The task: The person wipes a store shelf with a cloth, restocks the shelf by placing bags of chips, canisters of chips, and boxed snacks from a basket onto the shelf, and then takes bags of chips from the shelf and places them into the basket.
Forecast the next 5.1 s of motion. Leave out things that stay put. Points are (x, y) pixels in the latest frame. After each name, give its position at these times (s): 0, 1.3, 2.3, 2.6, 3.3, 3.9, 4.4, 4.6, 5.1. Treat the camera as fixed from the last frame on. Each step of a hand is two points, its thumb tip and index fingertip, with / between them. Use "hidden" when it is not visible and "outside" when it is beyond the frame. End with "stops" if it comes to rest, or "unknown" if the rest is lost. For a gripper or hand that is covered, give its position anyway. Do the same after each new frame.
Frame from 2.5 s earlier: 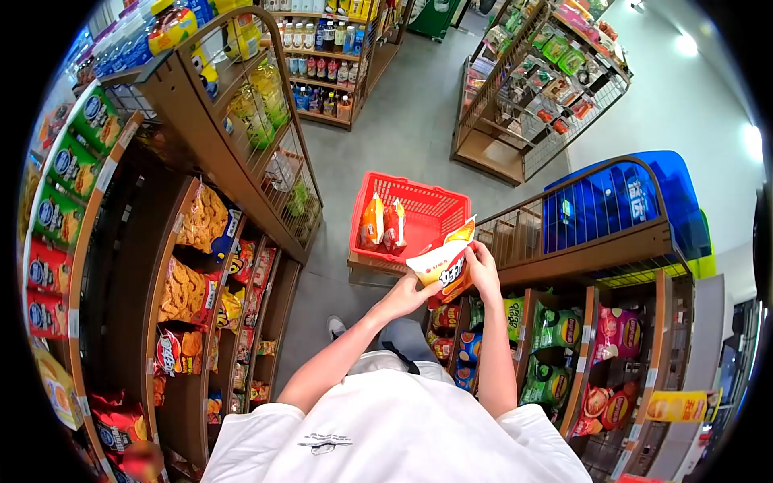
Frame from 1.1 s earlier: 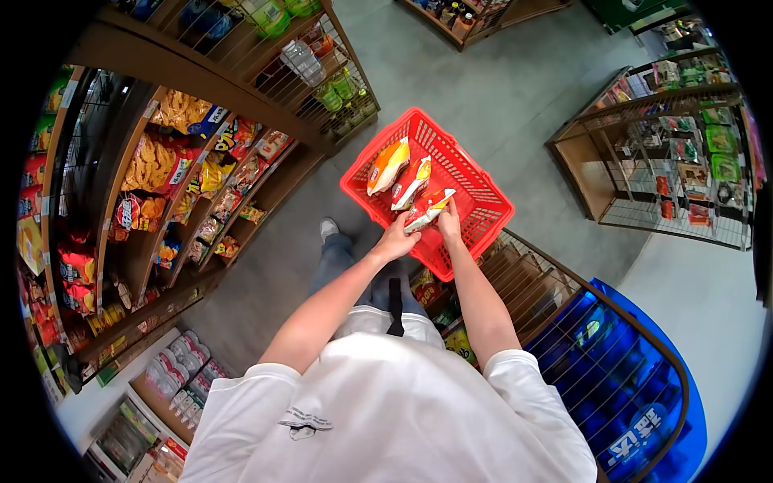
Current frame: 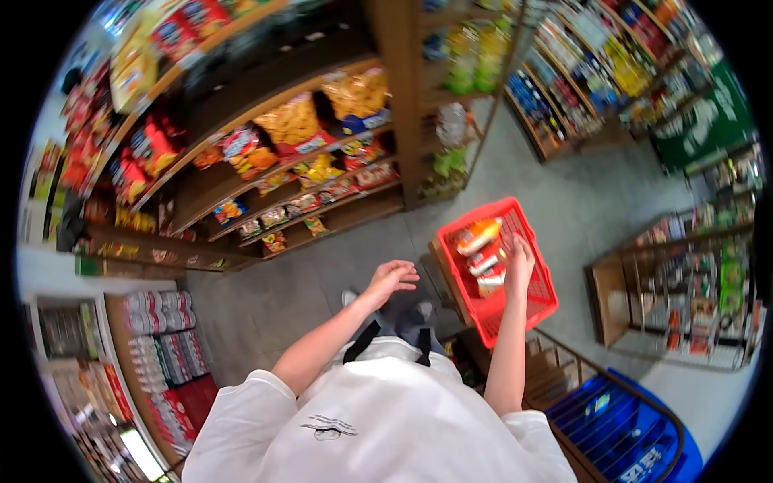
white and orange chip bag: (208, 157) (208, 157) (195, 179) (191, 187) (167, 263) (194, 272) (297, 294) (339, 305) (422, 307)
left hand: (410, 266)/(413, 265) (208, 265)/(222, 261) (202, 173)/(203, 172) (172, 196)/(179, 195) (167, 288)/(173, 274) (187, 296)/(195, 286) (273, 303)/(286, 295) (319, 319)/(332, 303) (400, 304)/(415, 294)
right hand: (517, 238)/(513, 233) (221, 210)/(227, 199) (227, 163)/(228, 158) (196, 185)/(211, 182) (166, 279)/(179, 258) (187, 289)/(203, 275) (293, 319)/(312, 301) (342, 329)/(358, 314) (427, 321)/(443, 315)

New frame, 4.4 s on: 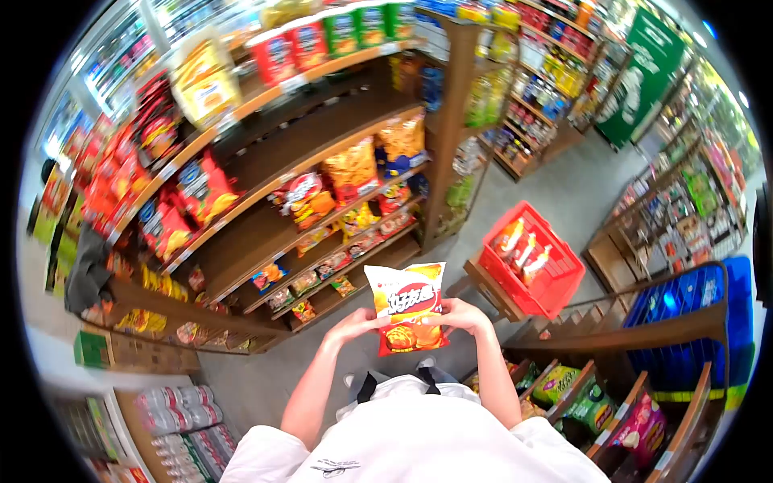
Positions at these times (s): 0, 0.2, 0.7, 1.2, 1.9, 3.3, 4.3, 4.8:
white and orange chip bag: (407, 308) (451, 304) (509, 283) (550, 287) (549, 279) stops
left hand: (388, 321)/(388, 319) (441, 318)/(436, 310) (499, 282)/(497, 280) (543, 286)/(539, 284) (537, 290)/(542, 279) (494, 235)/(493, 236) (379, 339)/(388, 335) (330, 313)/(337, 317)
right hand: (423, 321)/(424, 309) (467, 315)/(465, 307) (518, 292)/(523, 288) (569, 284)/(560, 291) (562, 264)/(560, 269) (537, 249)/(535, 250) (429, 244)/(426, 243) (357, 240)/(357, 234)

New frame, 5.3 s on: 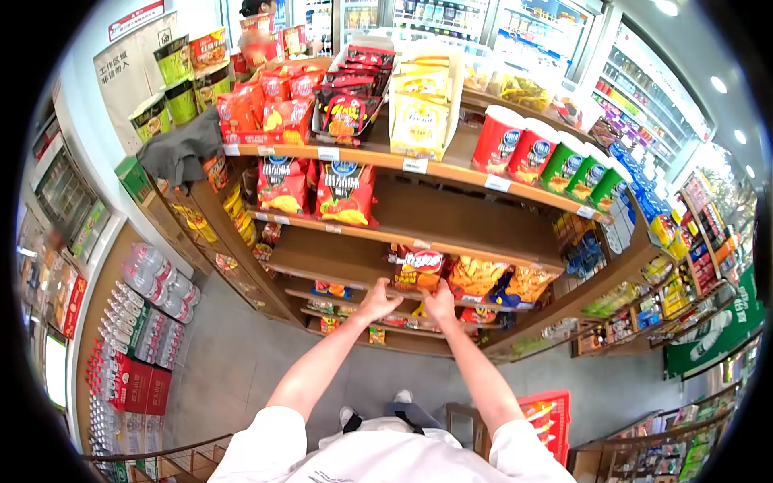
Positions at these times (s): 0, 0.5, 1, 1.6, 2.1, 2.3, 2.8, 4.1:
dark red chip bag: (418, 268) (419, 269) (415, 284) (387, 363) (463, 413) (490, 437) (525, 458) (535, 472)
left hand: (402, 299)/(386, 281) (412, 281)/(403, 258) (403, 297)/(403, 284) (376, 376)/(366, 339) (457, 420)/(456, 399) (490, 444)/(488, 424) (523, 467)/(525, 448) (516, 478)/(526, 466)
right hand: (423, 289)/(437, 277) (421, 280)/(436, 268) (418, 302)/(434, 287) (400, 374)/(406, 366) (478, 428)/(479, 423) (504, 447)/(504, 444) (531, 469)/(534, 462) (553, 470)/(553, 475)

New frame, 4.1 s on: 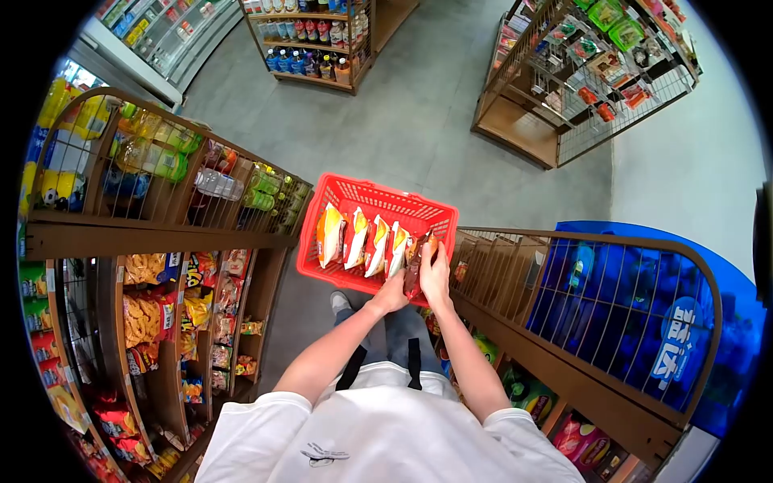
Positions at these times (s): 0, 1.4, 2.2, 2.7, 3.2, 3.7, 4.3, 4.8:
dark red chip bag: (143, 357) (143, 357) (143, 357) (143, 357) (150, 358) (150, 366) (187, 426) (211, 427)
left hand: (412, 295)/(407, 269) (251, 370)/(259, 361) (222, 445)/(221, 433) (192, 426)/(193, 415) (154, 367)/(147, 363) (148, 380)/(145, 373) (198, 440)/(196, 436) (224, 435)/(210, 417)
right hand: (426, 249)/(442, 241) (255, 314)/(258, 309) (209, 402)/(209, 396) (186, 396)/(185, 383) (148, 354)/(141, 335) (145, 361)/(146, 346) (187, 422)/(189, 412) (213, 447)/(200, 403)

